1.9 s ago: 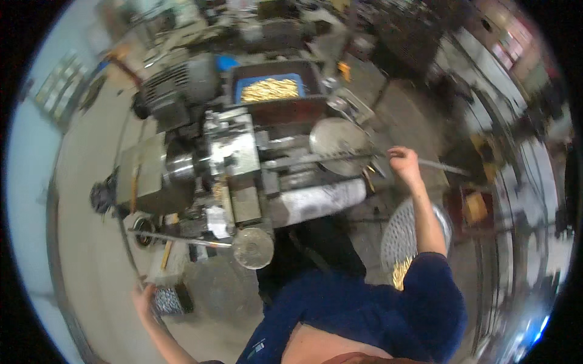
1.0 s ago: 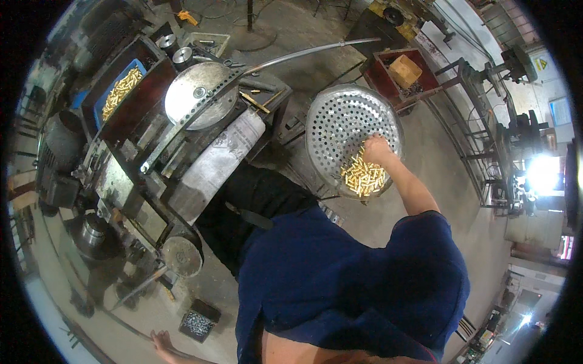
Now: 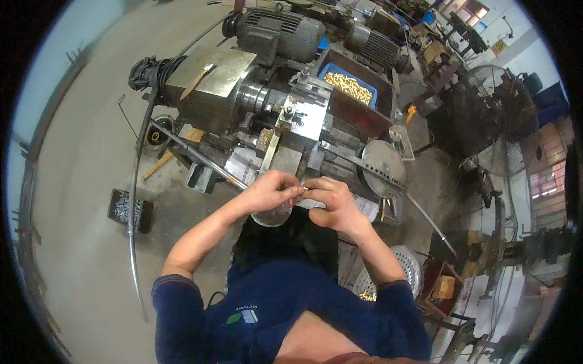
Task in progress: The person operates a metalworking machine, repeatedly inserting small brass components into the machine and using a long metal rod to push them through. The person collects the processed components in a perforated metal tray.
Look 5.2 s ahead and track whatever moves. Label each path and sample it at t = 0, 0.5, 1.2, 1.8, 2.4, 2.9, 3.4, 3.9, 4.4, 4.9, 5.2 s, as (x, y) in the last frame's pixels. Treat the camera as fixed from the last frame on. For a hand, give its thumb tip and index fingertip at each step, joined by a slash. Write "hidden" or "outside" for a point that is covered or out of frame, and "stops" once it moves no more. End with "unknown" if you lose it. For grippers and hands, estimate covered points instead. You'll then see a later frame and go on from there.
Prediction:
long curved metal lever: (134, 177) (133, 169) (135, 176) (114, 150) (122, 147) stops
long steel feed lever on disc: (431, 223) (431, 223) (431, 223) (431, 223) (433, 221) (401, 236) (382, 244) (432, 221) stops
small brass component: (302, 189) hidden hidden hidden (272, 104) stops
left hand: (303, 190)/(298, 197) (136, 186)/(130, 177) (132, 215)/(125, 214) (116, 174)/(110, 169) (173, 172)/(172, 168) (184, 135)/(185, 144) (181, 137)/(186, 144) (182, 153)/(182, 156) (202, 181)/(195, 185) (195, 187)/(190, 183) (195, 187)/(187, 182)
right hand: (315, 212)/(305, 195) (288, 117)/(283, 110) (276, 114)/(273, 110) (319, 118)/(315, 106) (420, 214)/(425, 204) (399, 251)/(405, 249) (376, 260)/(378, 260) (414, 223)/(426, 212) (377, 239)/(380, 232) (389, 215)/(390, 207) (360, 158)/(360, 144)

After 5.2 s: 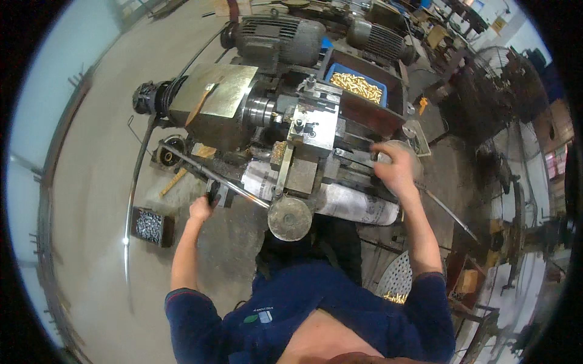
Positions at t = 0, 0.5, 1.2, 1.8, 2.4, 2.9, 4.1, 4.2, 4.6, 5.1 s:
long curved metal lever: (136, 175) (137, 180) (151, 170) (153, 163) (158, 130) (165, 131) (177, 150) stops
round perforated metal tray: (401, 280) (401, 280) (401, 280) (401, 280) (415, 288) (410, 287) (421, 284) stops
small brass component: (278, 116) (288, 108) (302, 96) hidden hidden hidden hidden hidden hidden hidden
left hand: (214, 202)/(205, 198) (128, 210)/(125, 211) (160, 219)/(152, 219) (161, 212)/(160, 214) (147, 189)/(150, 189) (143, 191)/(147, 189) stops
right hand: (378, 165)/(376, 150) (281, 129)/(281, 124) (312, 110)/(318, 106) (375, 122)/(374, 111) (435, 290)/(436, 289) (401, 316)/(400, 318) (390, 309)/(388, 308) (394, 307)/(392, 306) (411, 297)/(408, 294) (408, 297)/(408, 292)

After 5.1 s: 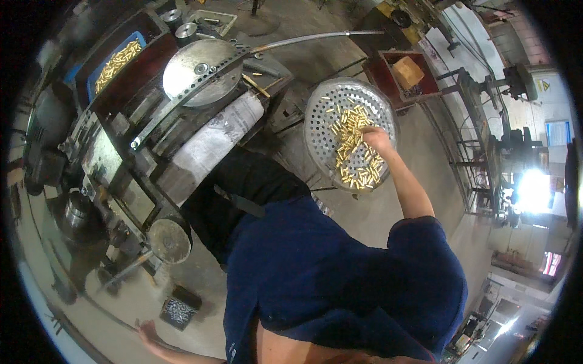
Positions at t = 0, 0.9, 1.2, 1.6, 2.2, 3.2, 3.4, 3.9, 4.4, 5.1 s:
long curved metal lever: (96, 304) (96, 304) (104, 312) (126, 330) (126, 330) (122, 336) (122, 335) (119, 352) outside outside
long steel feed lever on disc: (314, 36) (314, 36) (314, 36) (314, 36) (314, 36) (314, 36) (314, 36) (314, 36) (313, 38) (305, 75)
small brass component: (363, 130) (327, 90) (322, 93) (247, 138) (163, 231) (89, 194) (88, 196) (83, 201) (78, 207) (78, 207)
left hand: (136, 326)/(135, 318) (139, 327)/(136, 320) (139, 324)/(141, 319) (133, 286)/(129, 279) (166, 222)/(173, 225) (167, 329)/(159, 334) (165, 330)/(160, 332) (149, 348)/(144, 348) (155, 270)/(149, 266) (112, 263)/(117, 262)
right hand: (362, 140)/(358, 136) (328, 110)/(325, 103) (327, 103)/(329, 98) (269, 135)/(256, 132) (187, 224)/(173, 226) (96, 190)/(92, 190) (97, 189)/(95, 187) (94, 187)/(90, 185) (243, 60)/(236, 53) (318, 96)/(321, 89)

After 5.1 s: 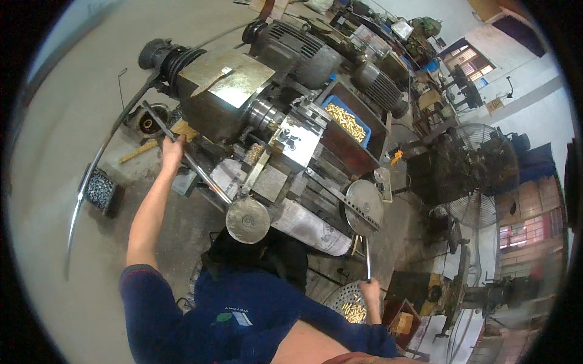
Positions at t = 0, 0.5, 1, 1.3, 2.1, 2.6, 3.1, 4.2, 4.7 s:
long curved metal lever: (101, 150) (101, 150) (101, 150) (101, 150) (129, 117) (117, 112) (142, 128) (143, 122) (147, 109)
long steel feed lever on disc: (369, 268) (356, 271) (396, 261) (398, 265) stops
left hand: (185, 133)/(182, 137) (180, 133)/(178, 137) (167, 152)/(166, 151) (181, 174)/(171, 174) (116, 143)/(114, 131) (84, 159)/(77, 162) (116, 190)/(106, 186) (112, 176)/(114, 170) (107, 163)/(113, 155)
right hand: (362, 284)/(367, 283) (348, 285)/(349, 285) (368, 260)/(383, 251) (346, 271)/(352, 263) (282, 144)/(285, 135) (268, 135)/(272, 128) (267, 134)/(269, 128) (375, 282)/(378, 277) (343, 303)/(346, 299)

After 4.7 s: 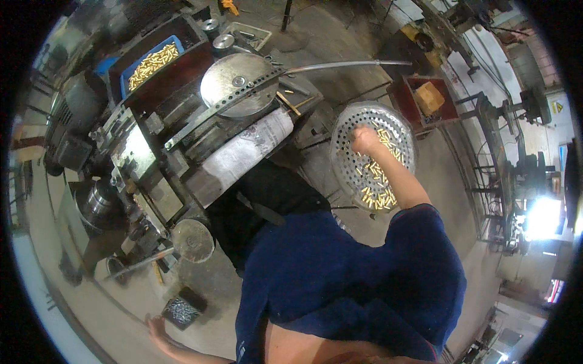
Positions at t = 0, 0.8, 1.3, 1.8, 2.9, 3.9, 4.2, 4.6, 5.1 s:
long curved metal lever: (108, 296) (108, 317) (108, 317) (108, 317) (132, 319) (136, 327) stops
long steel feed lever on disc: (348, 64) (348, 64) (348, 64) (348, 64) (348, 64) (348, 64) (345, 62) (354, 61) (329, 113)
small brass component: (353, 136) (176, 236) (189, 232) (183, 244) (110, 193) (105, 196) stops
left hand: (151, 327)/(146, 319) (160, 242)/(171, 232) (185, 233)/(191, 237) (170, 266)/(172, 267) (176, 331)/(173, 337) (160, 287)/(153, 290) (165, 273)/(160, 266) (144, 273)/(142, 272) (124, 263)/(129, 261)
right hand: (355, 145)/(353, 138) (208, 244)/(198, 240) (214, 250)/(212, 240) (210, 243)/(201, 236) (123, 184)/(118, 184) (166, 124)/(155, 119) (268, 80)/(262, 72) (339, 71)/(341, 63) (334, 137)/(336, 135)

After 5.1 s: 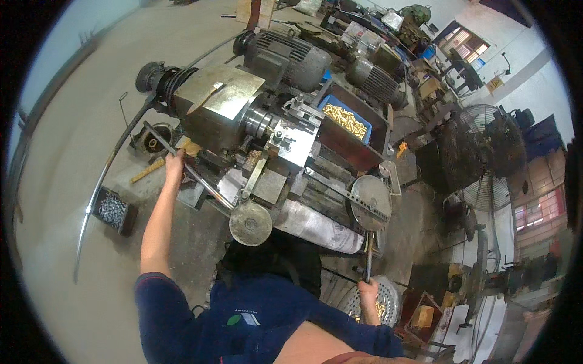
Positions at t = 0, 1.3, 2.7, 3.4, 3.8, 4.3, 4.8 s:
long curved metal lever: (108, 164) (108, 164) (112, 156) (137, 143) (135, 144) (136, 118) (133, 123)
long steel feed lever on disc: (369, 268) (412, 260) stops
small brass component: (271, 130) (271, 130) hidden (344, 132) hidden hidden hidden
left hand: (182, 148)/(184, 153) (194, 189)/(186, 194) (105, 181)/(100, 182) (132, 194)/(133, 190) (129, 187)/(128, 186) (122, 177)/(124, 174) (120, 177)/(122, 175)
right hand: (361, 282)/(361, 282) (362, 263)/(366, 256) (267, 139)/(270, 134) (341, 139)/(342, 134) (379, 212)/(382, 202) (370, 313)/(370, 313) (349, 305)/(353, 305)

